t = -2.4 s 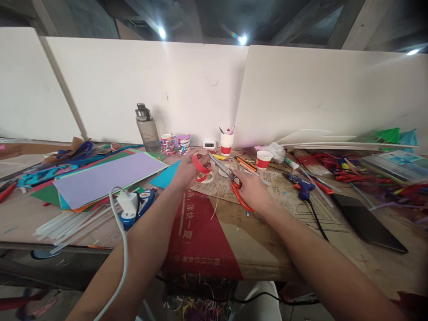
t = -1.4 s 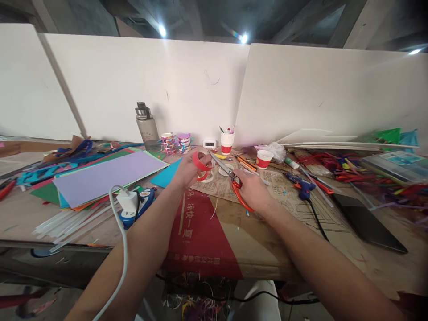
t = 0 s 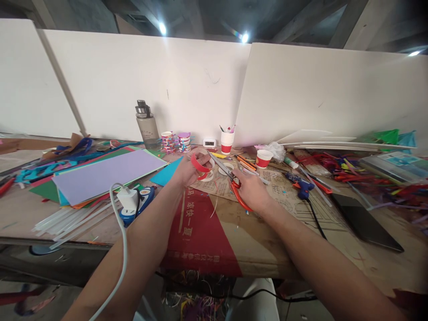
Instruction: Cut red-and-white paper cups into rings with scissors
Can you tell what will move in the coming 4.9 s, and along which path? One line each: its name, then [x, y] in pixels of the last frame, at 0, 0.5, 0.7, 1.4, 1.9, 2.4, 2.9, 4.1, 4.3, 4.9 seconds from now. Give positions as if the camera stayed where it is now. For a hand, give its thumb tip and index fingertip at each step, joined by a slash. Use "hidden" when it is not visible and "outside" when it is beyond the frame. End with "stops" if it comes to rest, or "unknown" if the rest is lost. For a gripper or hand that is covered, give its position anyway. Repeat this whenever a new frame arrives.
red-and-yellow-handled scissors: [234, 179] [240, 175] [247, 178] [260, 182] [260, 182] [260, 182] [260, 182] [260, 182] [260, 182] [252, 180]
red paper cup ring: [201, 163] [192, 156] [195, 151] [201, 168] [197, 165] hidden hidden hidden hidden hidden
white paper cup ring: [225, 170] [225, 170] [225, 170] [225, 170] [225, 170] [225, 170] [225, 170] [225, 160] [219, 157] [218, 157]
thin paper trimming: [216, 208] [216, 208] [216, 208] [216, 208] [214, 226] hidden hidden hidden hidden hidden
left hand: [214, 156]/[206, 162] [204, 153]/[198, 157] [193, 154]/[188, 152] [195, 174]/[203, 168] [196, 168]/[201, 166] [201, 160]/[206, 159] [201, 160]/[206, 158] [220, 162]/[216, 162] [222, 162]/[217, 163] [214, 154]/[211, 158]
right hand: [235, 181]/[230, 174] [235, 176]/[235, 179] [247, 180]/[247, 176] [227, 182]/[226, 173] [210, 219]/[203, 210] [223, 184]/[222, 188] [207, 298]/[186, 299] [225, 169]/[221, 166] [221, 170]/[217, 168] [253, 182]/[255, 176]

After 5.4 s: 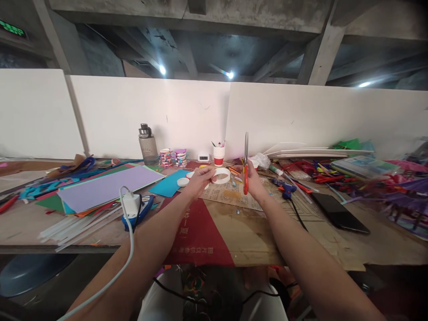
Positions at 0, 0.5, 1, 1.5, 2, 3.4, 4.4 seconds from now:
red-and-yellow-handled scissors: [246, 169] [239, 172] [232, 174] [227, 179] stops
white paper cup ring: [221, 176] [223, 177] [212, 171] stops
left hand: [217, 170]/[216, 176] [217, 165]/[216, 175] [213, 165]/[210, 171] [209, 165]/[208, 167] [208, 166]/[207, 167] [211, 167]/[208, 169] [213, 165]/[207, 169]
right hand: [234, 172]/[237, 163] [225, 175]/[230, 168] [225, 177]/[226, 166] [224, 183]/[222, 171] [222, 184]/[223, 174] [223, 184]/[224, 174] [223, 184]/[226, 177]

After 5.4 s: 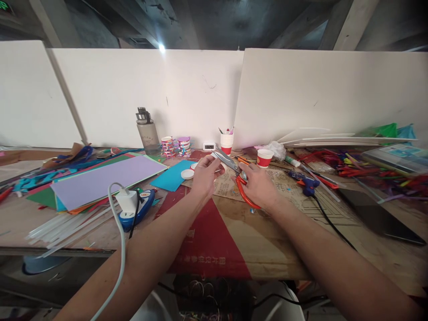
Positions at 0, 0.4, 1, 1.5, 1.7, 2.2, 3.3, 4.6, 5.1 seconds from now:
left hand: [226, 156]/[217, 162] [226, 158]/[219, 162] [226, 157]/[219, 161] [221, 154]/[217, 158] [223, 154]/[216, 161] [221, 154]/[216, 160] [218, 153]/[211, 159] [213, 151]/[210, 157] [218, 149]/[210, 159]

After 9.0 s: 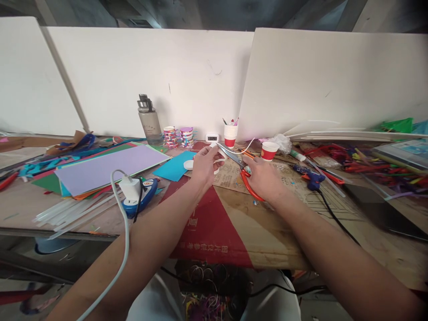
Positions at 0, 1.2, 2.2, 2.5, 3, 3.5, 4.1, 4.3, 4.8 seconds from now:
left hand: [222, 142]/[214, 151] [224, 142]/[215, 153] [225, 144]/[218, 153] [224, 144]/[218, 152] [226, 146]/[218, 153] [228, 145]/[216, 154] [227, 145]/[217, 152] [224, 143]/[217, 150] [230, 145]/[218, 154]

